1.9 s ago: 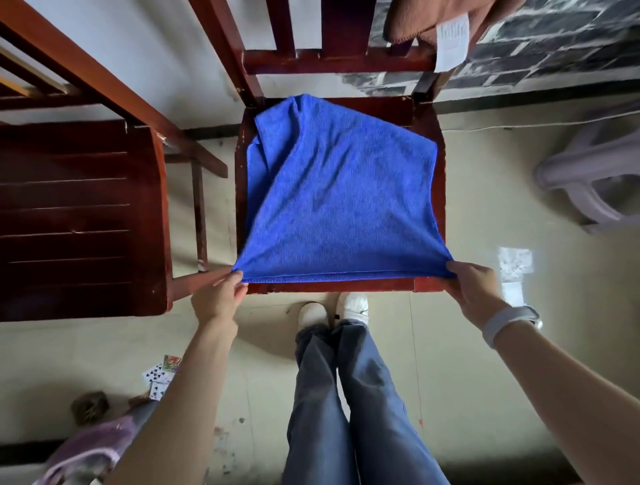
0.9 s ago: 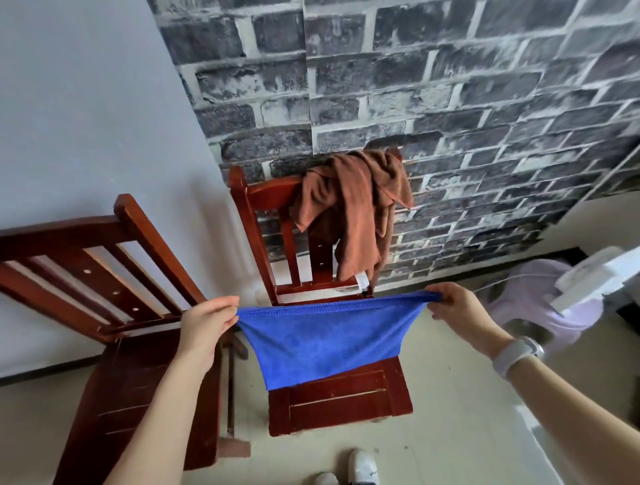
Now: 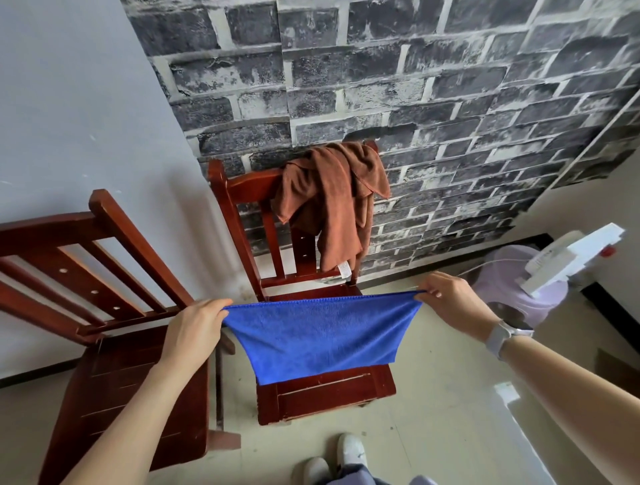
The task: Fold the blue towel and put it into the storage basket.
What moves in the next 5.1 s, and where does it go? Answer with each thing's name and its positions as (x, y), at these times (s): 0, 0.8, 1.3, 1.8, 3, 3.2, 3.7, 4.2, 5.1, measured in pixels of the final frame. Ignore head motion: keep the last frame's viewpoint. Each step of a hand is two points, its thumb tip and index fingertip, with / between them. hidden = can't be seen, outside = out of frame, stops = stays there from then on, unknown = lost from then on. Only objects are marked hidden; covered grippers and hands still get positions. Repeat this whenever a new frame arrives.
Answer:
blue towel: (322, 335) (337, 384) (329, 353) (322, 336) (325, 359) stops
left hand: (220, 312)/(226, 304) (240, 376)/(247, 373) (254, 328)/(257, 327) (256, 296)/(259, 295) (271, 397)/(270, 403) (266, 408)/(272, 406) (311, 361)/(304, 346) (289, 359)/(275, 345) (294, 386)/(283, 372)
right hand: (418, 294)/(420, 294) (437, 348)/(425, 348) (389, 305)/(386, 307) (371, 279)/(369, 280) (391, 372)/(390, 374) (397, 381)/(390, 380) (345, 360)/(339, 348) (363, 345)/(363, 329) (375, 350)/(376, 352)

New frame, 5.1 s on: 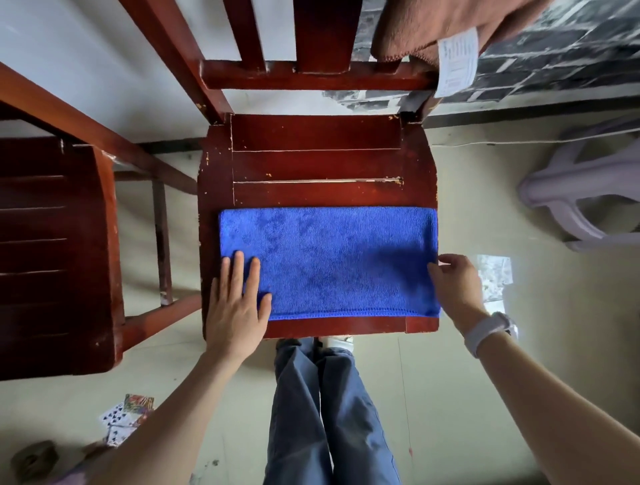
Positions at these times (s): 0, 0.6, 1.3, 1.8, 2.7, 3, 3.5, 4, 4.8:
blue towel: (329, 262) (271, 252) (261, 268) (275, 259) (308, 263) (315, 257) (365, 285) outside hidden
left hand: (268, 295)/(252, 265) (218, 282)/(235, 278) (209, 304)/(211, 302) (254, 253)/(248, 220) (251, 255)/(243, 243) (275, 245)/(263, 243) (326, 256)/(324, 246) outside outside
right hand: (428, 264)/(427, 267) (231, 257)/(238, 232) (252, 205)/(254, 190) (290, 290)/(283, 254) (383, 230)/(388, 221) (361, 263)/(366, 260) (409, 298)/(404, 270) outside outside

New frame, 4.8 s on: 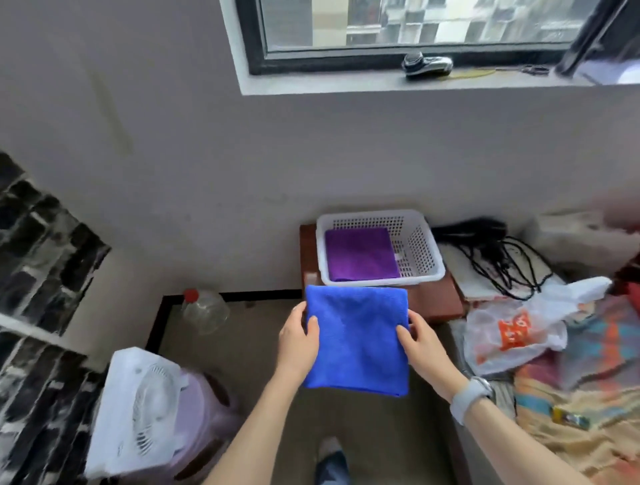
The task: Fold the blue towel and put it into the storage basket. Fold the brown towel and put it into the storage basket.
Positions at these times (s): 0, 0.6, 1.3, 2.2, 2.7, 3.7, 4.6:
blue towel: (357, 339) (364, 231) (360, 241) (372, 233) hidden hidden hidden
left hand: (311, 315)/(308, 298) (331, 234)/(324, 226) (351, 246)/(339, 231) (177, 327)/(154, 318) unknown
right hand: (397, 325)/(391, 310) (388, 231)/(383, 226) (364, 252)/(362, 236) (238, 284)/(218, 279) unknown

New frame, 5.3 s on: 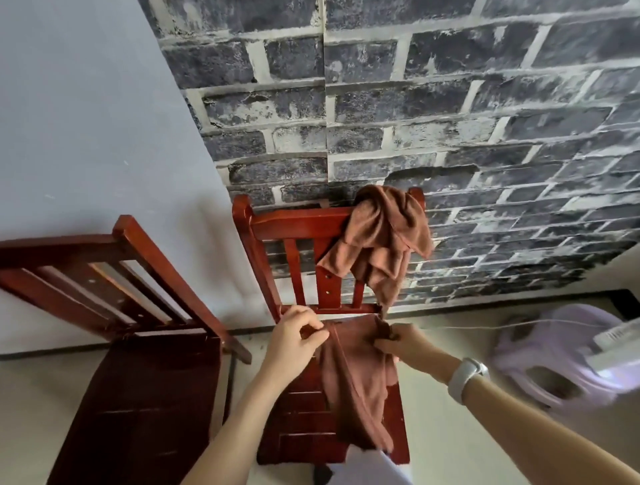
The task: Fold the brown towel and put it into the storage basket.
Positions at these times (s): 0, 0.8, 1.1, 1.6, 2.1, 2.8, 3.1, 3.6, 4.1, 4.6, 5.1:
brown towel with white tag: (356, 375) (427, 332) (407, 326) (385, 299) (414, 324) (396, 302) (391, 313) (380, 401) outside outside (336, 407)
left hand: (327, 332)/(324, 332) (395, 273)/(402, 273) (354, 260)/(363, 256) (382, 254)/(392, 247) (339, 271)/(353, 264) (347, 251)/(362, 246) (326, 279)/(334, 262) (301, 414)/(298, 394) outside/(243, 474) outside (260, 365)/(259, 361)
right hand: (372, 347)/(383, 352) (489, 315)/(483, 317) (516, 318)/(519, 306) (398, 318)/(399, 318) (441, 292)/(437, 267) (507, 271)/(500, 255) (497, 283)/(497, 267) (487, 402)/(469, 378) outside/(451, 464) outside (413, 362)/(409, 358)

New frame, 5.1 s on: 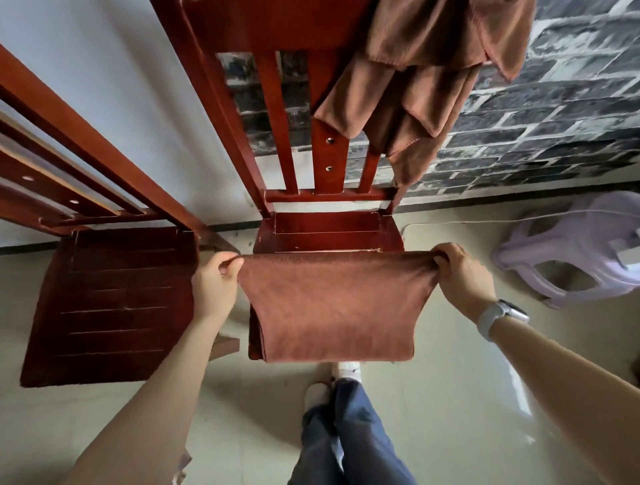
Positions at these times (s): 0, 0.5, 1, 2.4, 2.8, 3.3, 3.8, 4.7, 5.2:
brown towel with white tag: (337, 305) (337, 279) (336, 275) (333, 274) (334, 269) (335, 271) (335, 270) (336, 272) (334, 261)
left hand: (237, 260)/(236, 255) (261, 231)/(254, 224) (278, 349)/(272, 355) (261, 301)/(259, 299) (268, 337)/(265, 338) (266, 337)/(264, 338) (269, 346)/(268, 346) (269, 339)/(269, 342) (240, 273)/(242, 266)
right hand: (441, 253)/(433, 249) (409, 232)/(409, 221) (406, 349)/(416, 348) (408, 303)/(406, 302) (411, 330)/(410, 331) (410, 339)/(411, 341) (407, 339)/(407, 342) (418, 328)/(422, 326) (440, 290)/(434, 272)

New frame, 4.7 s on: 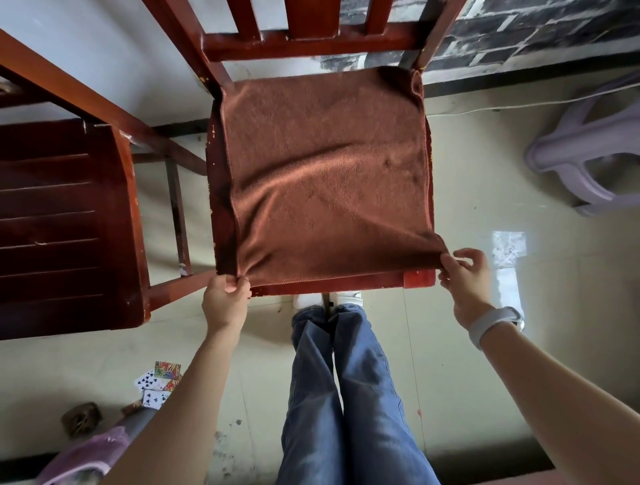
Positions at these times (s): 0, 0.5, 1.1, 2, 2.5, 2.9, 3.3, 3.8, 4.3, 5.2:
brown towel with white tag: (330, 180) (326, 151) (330, 279) (335, 286) (330, 205) (325, 198) (326, 215) (327, 229) stops
left hand: (241, 278)/(242, 282) (126, 178)/(124, 162) outside (129, 231)/(139, 219) (189, 98)/(193, 88) (189, 119)/(193, 108) (213, 235)/(215, 241) (226, 282)/(227, 287) (257, 288)/(252, 269) (301, 228)/(293, 194)
right hand: (447, 255)/(453, 252) (533, 197)/(529, 161) outside (552, 213)/(521, 206) (475, 82)/(460, 80) (458, 107)/(453, 104) (443, 226)/(440, 228) (436, 269)/(435, 272) (400, 276)/(392, 265) (323, 227)/(315, 196)

